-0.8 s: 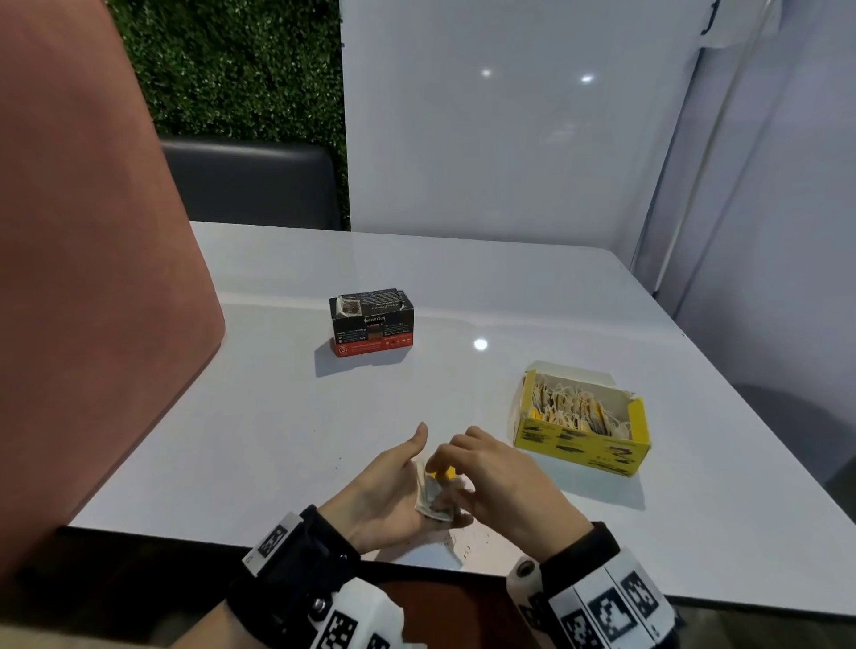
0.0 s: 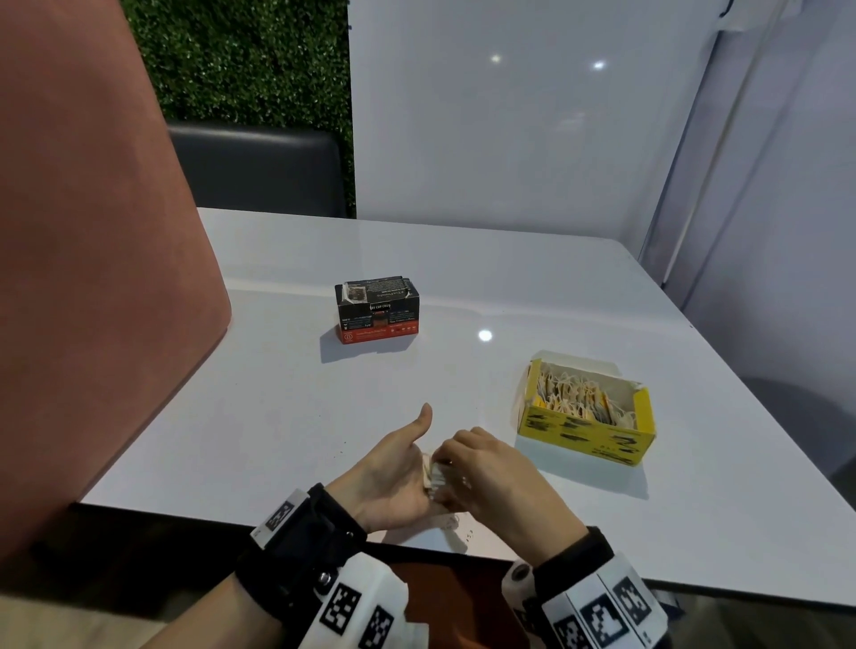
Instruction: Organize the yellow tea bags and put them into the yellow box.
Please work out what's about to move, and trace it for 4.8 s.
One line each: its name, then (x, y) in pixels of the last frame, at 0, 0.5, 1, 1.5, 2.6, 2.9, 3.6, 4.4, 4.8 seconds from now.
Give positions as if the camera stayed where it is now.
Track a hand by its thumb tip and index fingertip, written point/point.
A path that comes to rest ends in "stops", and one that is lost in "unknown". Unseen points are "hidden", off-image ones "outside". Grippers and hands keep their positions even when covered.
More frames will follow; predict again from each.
small stack of yellow-tagged tea bags: (436, 478) (448, 482) (451, 482) (490, 456) (637, 459) (635, 464) (641, 464) hidden hidden
yellow tea box: (586, 412) (586, 412) (586, 412) (586, 412) (592, 434) (590, 431) (574, 430) stops
left hand: (431, 405)/(480, 457) (434, 405)/(477, 462) (445, 410)/(480, 460) (504, 475)/(447, 396) (620, 403)/(634, 413) (587, 423)/(600, 432) (561, 420)/(585, 432) (573, 428)/(569, 435) (576, 443)/(582, 436)
right hand: (437, 482)/(430, 457) (457, 466)/(437, 449) (464, 460)/(442, 427) (492, 474)/(500, 407) (641, 455)/(629, 455) (656, 471)/(630, 459) (668, 473)/(630, 448) (615, 423)/(588, 426) (625, 430)/(588, 431)

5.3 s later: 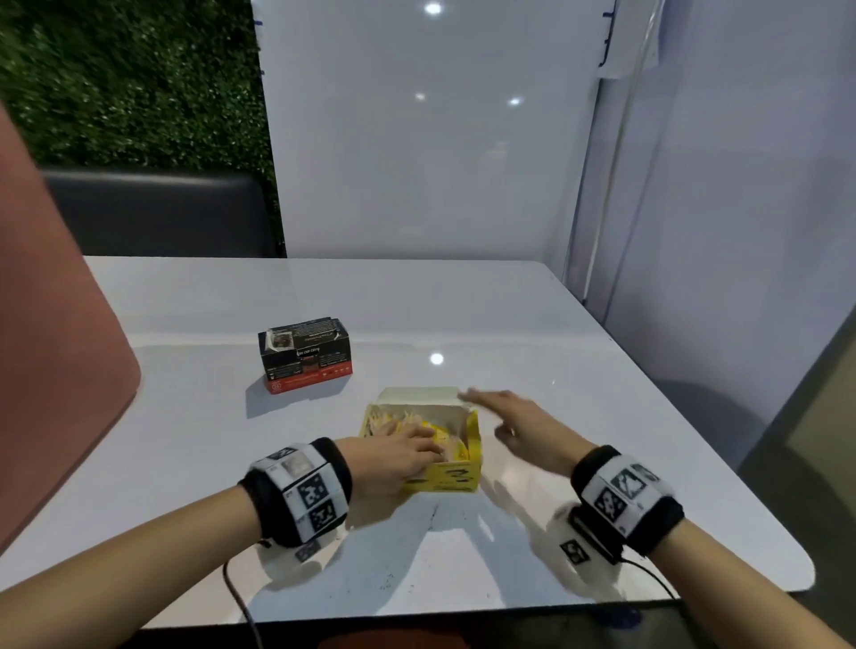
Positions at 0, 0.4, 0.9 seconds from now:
yellow tea box: (424, 446) (395, 447) (397, 450)
left hand: (423, 471)/(445, 451) (330, 429)/(336, 394) (336, 457)/(344, 428)
right hand: (502, 423)/(461, 388) (444, 378)/(445, 384) (439, 396)/(430, 387)

